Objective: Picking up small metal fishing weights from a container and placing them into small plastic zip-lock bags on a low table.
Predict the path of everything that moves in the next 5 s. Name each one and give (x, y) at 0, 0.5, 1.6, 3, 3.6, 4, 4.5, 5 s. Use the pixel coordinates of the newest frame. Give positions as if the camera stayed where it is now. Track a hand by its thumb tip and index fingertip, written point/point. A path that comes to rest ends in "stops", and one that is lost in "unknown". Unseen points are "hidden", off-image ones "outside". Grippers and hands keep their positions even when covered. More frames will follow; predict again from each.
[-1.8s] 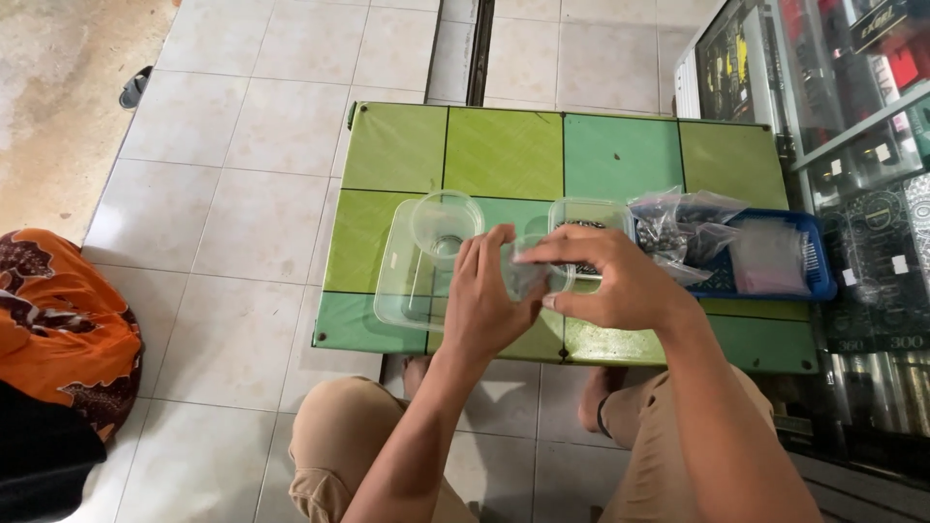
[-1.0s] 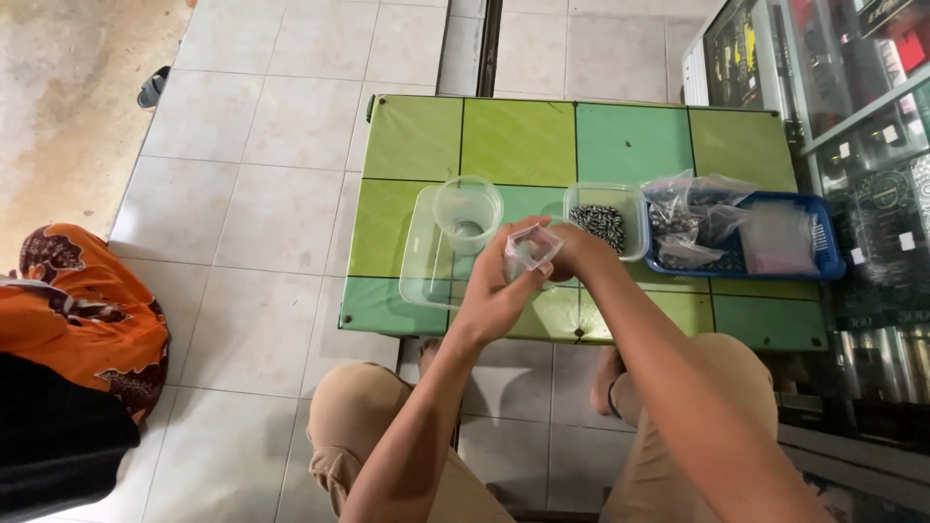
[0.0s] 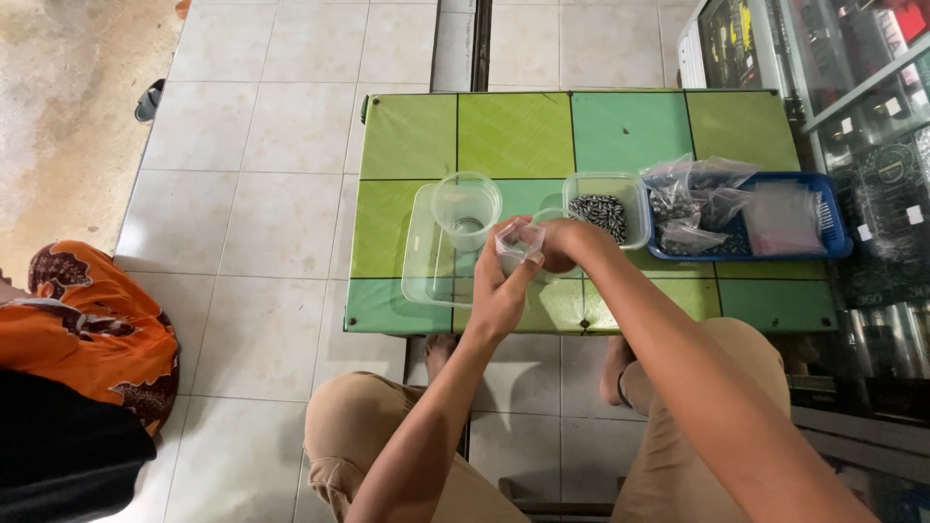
left hand: (539, 259)/(531, 219) (546, 262)/(537, 222) (538, 250)/(529, 236) (529, 244)/(517, 236) (526, 250)/(519, 240) stops
right hand: (556, 257)/(551, 257) (536, 250)/(543, 250) (540, 264)/(539, 257) (553, 212)/(553, 225) (533, 264)/(540, 261) (543, 264)/(541, 269) (547, 268)/(543, 273) (555, 233)/(569, 245)

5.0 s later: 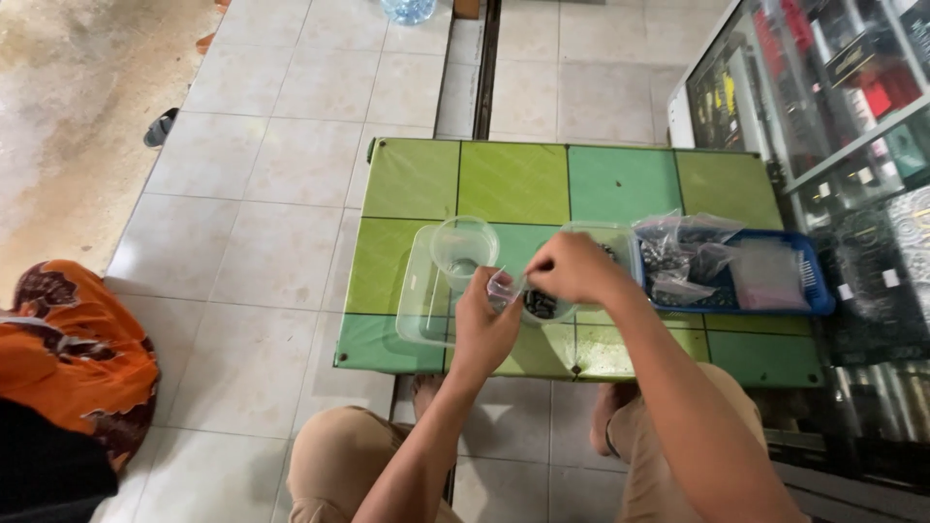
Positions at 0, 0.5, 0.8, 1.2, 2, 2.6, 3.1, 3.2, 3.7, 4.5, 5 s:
right hand: (543, 276)/(556, 289) (544, 282)/(554, 303) (531, 306)/(534, 308) (525, 305)/(528, 304) (532, 260)/(520, 252) (529, 310)/(530, 309) (533, 307)/(528, 313) (529, 308)/(525, 310) (533, 273)/(521, 259) (526, 312)/(524, 306) (545, 283)/(527, 282)

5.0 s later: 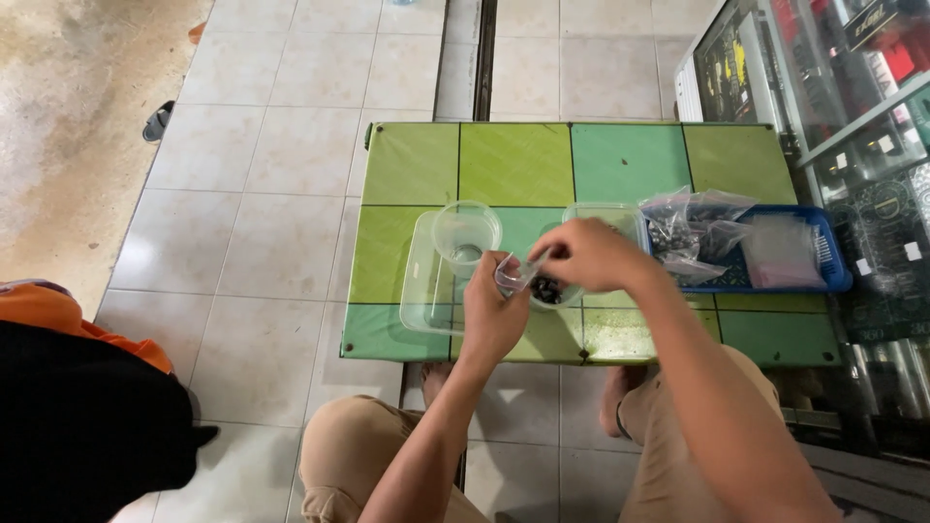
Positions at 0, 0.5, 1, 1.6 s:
right hand: (550, 267)/(532, 266) (542, 270)/(545, 281) (538, 297)/(535, 292) (543, 267)/(531, 266)

